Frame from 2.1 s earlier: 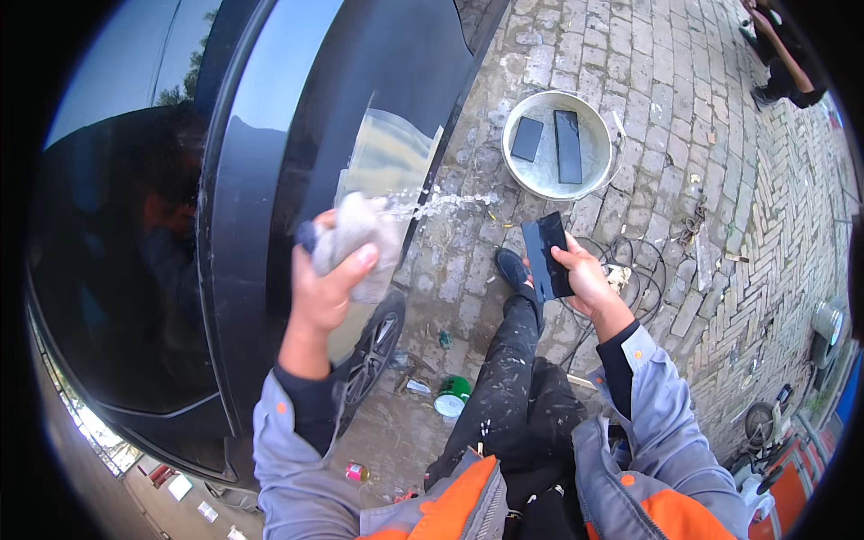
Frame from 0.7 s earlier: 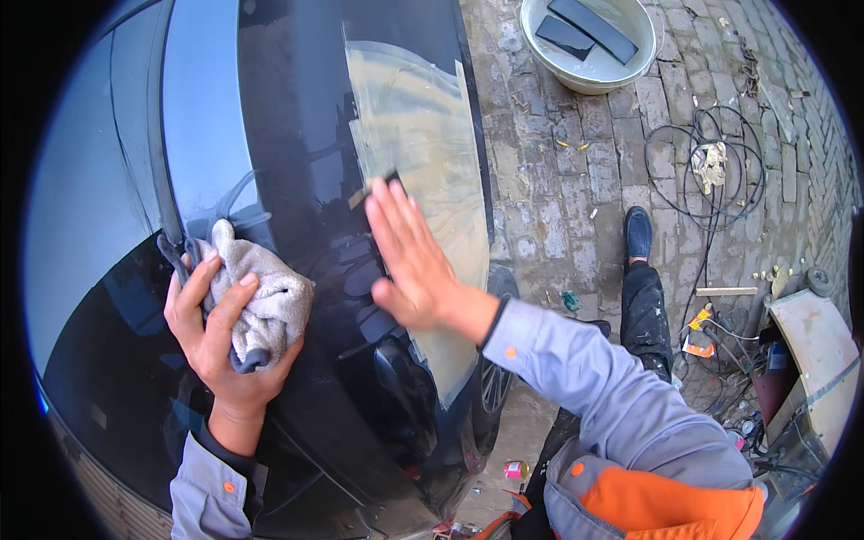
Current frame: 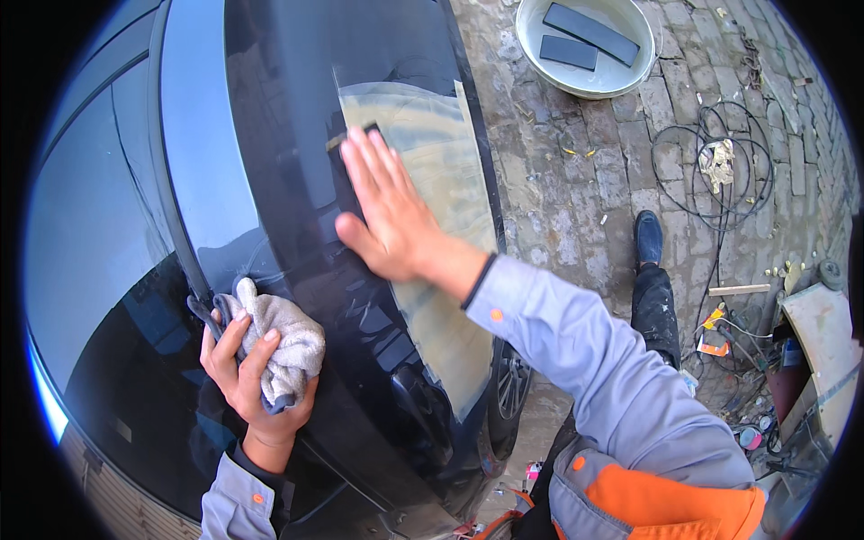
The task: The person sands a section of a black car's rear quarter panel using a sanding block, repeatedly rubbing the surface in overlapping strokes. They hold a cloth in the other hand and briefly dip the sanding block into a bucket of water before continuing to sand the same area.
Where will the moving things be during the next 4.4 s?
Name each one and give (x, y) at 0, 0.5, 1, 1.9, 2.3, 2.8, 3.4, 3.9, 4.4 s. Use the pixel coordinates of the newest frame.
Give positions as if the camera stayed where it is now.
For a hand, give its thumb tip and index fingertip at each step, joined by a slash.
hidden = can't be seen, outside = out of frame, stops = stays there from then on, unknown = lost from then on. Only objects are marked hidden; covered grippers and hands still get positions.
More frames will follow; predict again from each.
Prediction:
black sanding block: (358, 148) (339, 91) (329, 55) (382, 235) (397, 250) (393, 266) (353, 131) (340, 63) (336, 67)
left hand: (297, 360)/(274, 333) (309, 365)/(279, 341) (312, 369)/(283, 344) (298, 359)/(272, 329) (301, 357)/(274, 330) (295, 363)/(272, 330) (297, 368)/(273, 337) (305, 368)/(277, 340) (304, 364)/(279, 338)
right hand: (342, 239)/(356, 151) (324, 167)/(349, 90) (312, 132)/(341, 60) (377, 330)/(374, 234) (387, 349)/(386, 244) (380, 358)/(379, 257) (327, 200)/(354, 117) (310, 120)/(348, 57) (313, 125)/(346, 57)

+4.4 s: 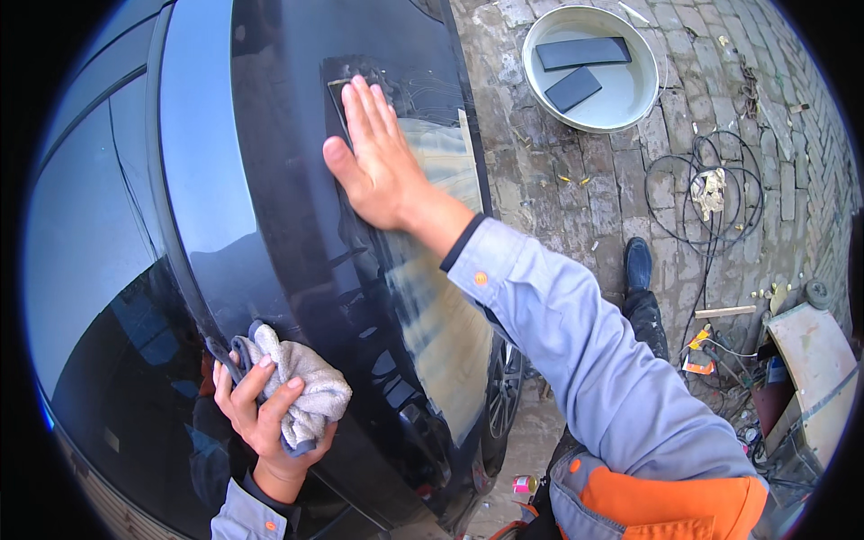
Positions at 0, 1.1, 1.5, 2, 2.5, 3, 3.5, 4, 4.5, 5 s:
bunched grey cloth work glove: (304, 386) (284, 387) (282, 393) (279, 398) (273, 393) (273, 376) (331, 447) stops
black sanding block: (348, 103) (435, 142) (431, 188) (437, 219) (444, 248) (448, 380) (448, 395) (449, 394) (449, 393) (438, 379)
left hand: (315, 402)/(293, 383) (300, 402)/(277, 378) (293, 409)/(268, 383) (294, 416)/(264, 387) (286, 411)/(253, 380) (286, 392)/(263, 363) (343, 453)/(329, 447) (342, 453)/(333, 442) (337, 452)/(326, 438) (343, 453)/(334, 444)
right hand: (325, 168)/(358, 89) (423, 153)/(430, 129) (419, 235)/(433, 183) (427, 265)/(436, 214) (432, 303)/(439, 242) (437, 447)/(435, 380) (439, 455)/(428, 396) unknown

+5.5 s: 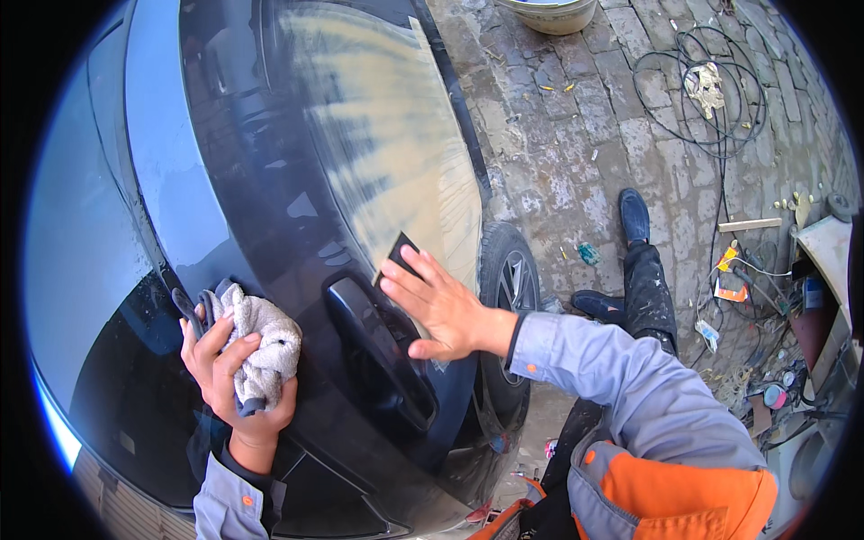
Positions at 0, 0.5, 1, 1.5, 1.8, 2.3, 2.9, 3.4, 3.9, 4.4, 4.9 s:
black sanding block: (400, 261) (409, 277) (428, 308) (401, 273) (404, 283) (451, 349) (429, 310) (391, 256) (399, 232) (420, 299) (419, 290)
right hand: (401, 363)/(374, 276) (406, 368)/(387, 280) (421, 382)/(402, 303) (401, 370)/(384, 282) (392, 367)/(370, 273) (453, 425)/(436, 361) (431, 396)/(415, 319) (395, 356)/(375, 263) (406, 324)/(396, 247) (415, 392)/(392, 310) (411, 380)/(391, 296)

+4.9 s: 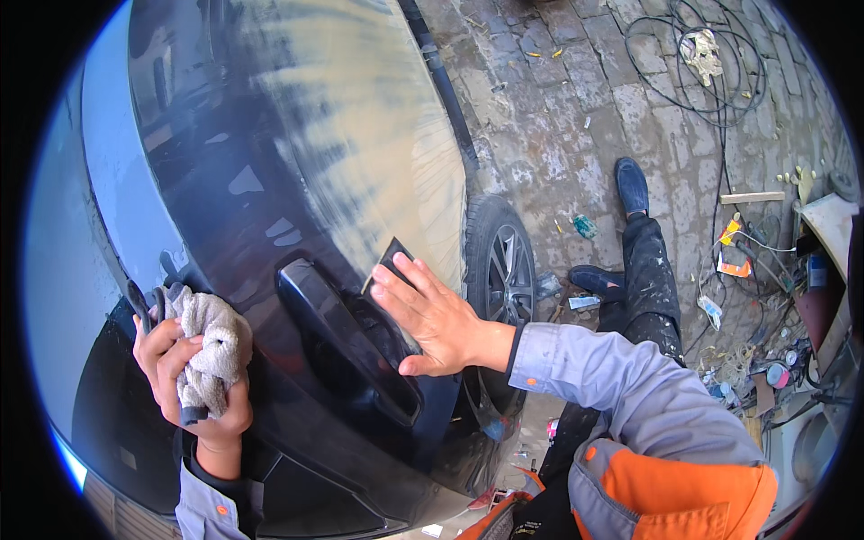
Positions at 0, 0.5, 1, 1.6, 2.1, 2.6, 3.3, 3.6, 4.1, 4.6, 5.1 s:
bunched grey cloth work glove: (211, 348) (204, 343) (205, 342) (209, 343) (201, 336) (203, 328) (292, 421) stops
black sanding block: (391, 269) (413, 308) (383, 279) (345, 239) (427, 344) (424, 321) (377, 234) (418, 314) (389, 270) (379, 240) (393, 260)
left hand: (226, 364)/(197, 340) (218, 360)/(190, 333) (221, 359)/(191, 330) (222, 360)/(192, 332) (215, 353)/(186, 324) (216, 339)/(186, 298) (306, 408)/(285, 412) (307, 410)/(285, 415) (305, 410)/(285, 414) (306, 410)/(284, 415) (299, 416)/(281, 416)
right hand: (387, 372)/(360, 278) (408, 399)/(382, 313) unknown

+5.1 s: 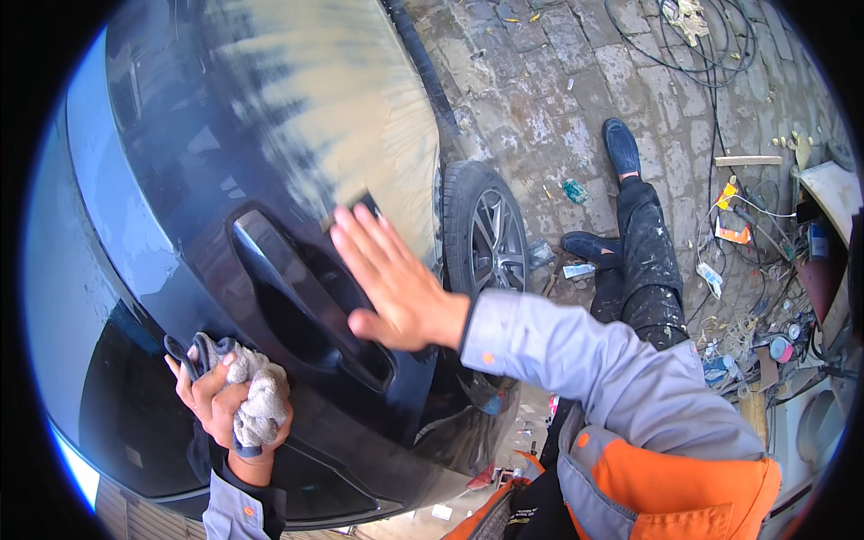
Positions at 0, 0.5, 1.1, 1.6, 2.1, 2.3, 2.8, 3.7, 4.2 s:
bunched grey cloth work glove: (257, 394) (254, 402) (247, 408) (251, 411) (253, 412) (251, 413) (261, 385) (255, 414) (247, 412)
black sanding block: (355, 215) (388, 126) (413, 156) (430, 140) (429, 164) (429, 152) (433, 124) (431, 170) (433, 284)
left hand: (267, 386)/(249, 384) (263, 388)/(248, 389) (257, 395)/(242, 395) (259, 397)/(246, 398) (260, 408)/(248, 402) (261, 410)/(247, 405) (267, 373)/(266, 380) (267, 410)/(247, 406) (256, 402)/(239, 402)
right hand: (351, 338)/(341, 234) (368, 156)/(392, 118) (396, 195)/(415, 150) (416, 160)/(434, 139) (406, 171)/(434, 152) (409, 160)/(437, 145) (412, 139)/(438, 131) (407, 167)/(435, 148) (420, 347)/(439, 286)

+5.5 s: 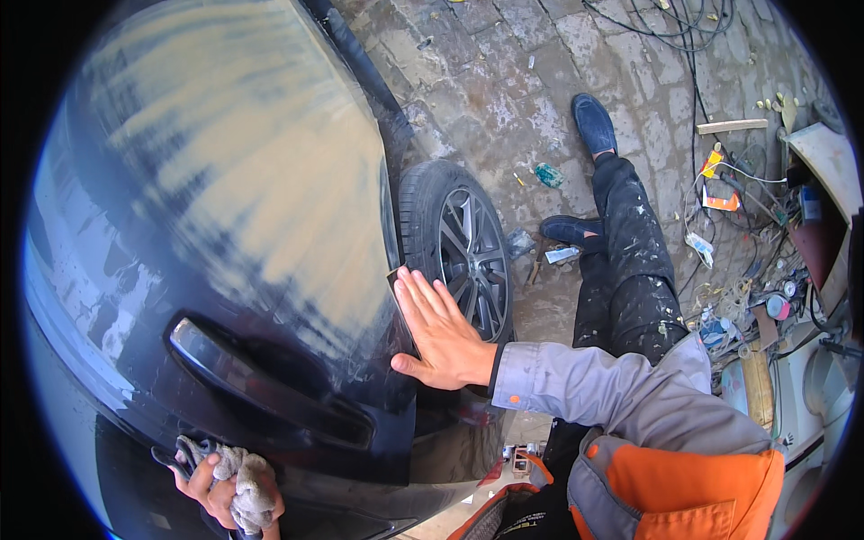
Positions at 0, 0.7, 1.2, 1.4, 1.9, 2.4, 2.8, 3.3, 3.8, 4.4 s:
black sanding block: (400, 286) (375, 203) (380, 243) (399, 320) (393, 269) (324, 165) (323, 205) (333, 192) (348, 230) (338, 184)
right hand: (381, 348)/(395, 267) (361, 269)/(384, 200) (363, 316)/(389, 241) (373, 366)/(396, 295) (378, 349)/(401, 278) (309, 239)/(333, 161) (319, 293)/(324, 205) (326, 269)/(334, 189) (343, 316)/(344, 229) (343, 267)/(349, 189)

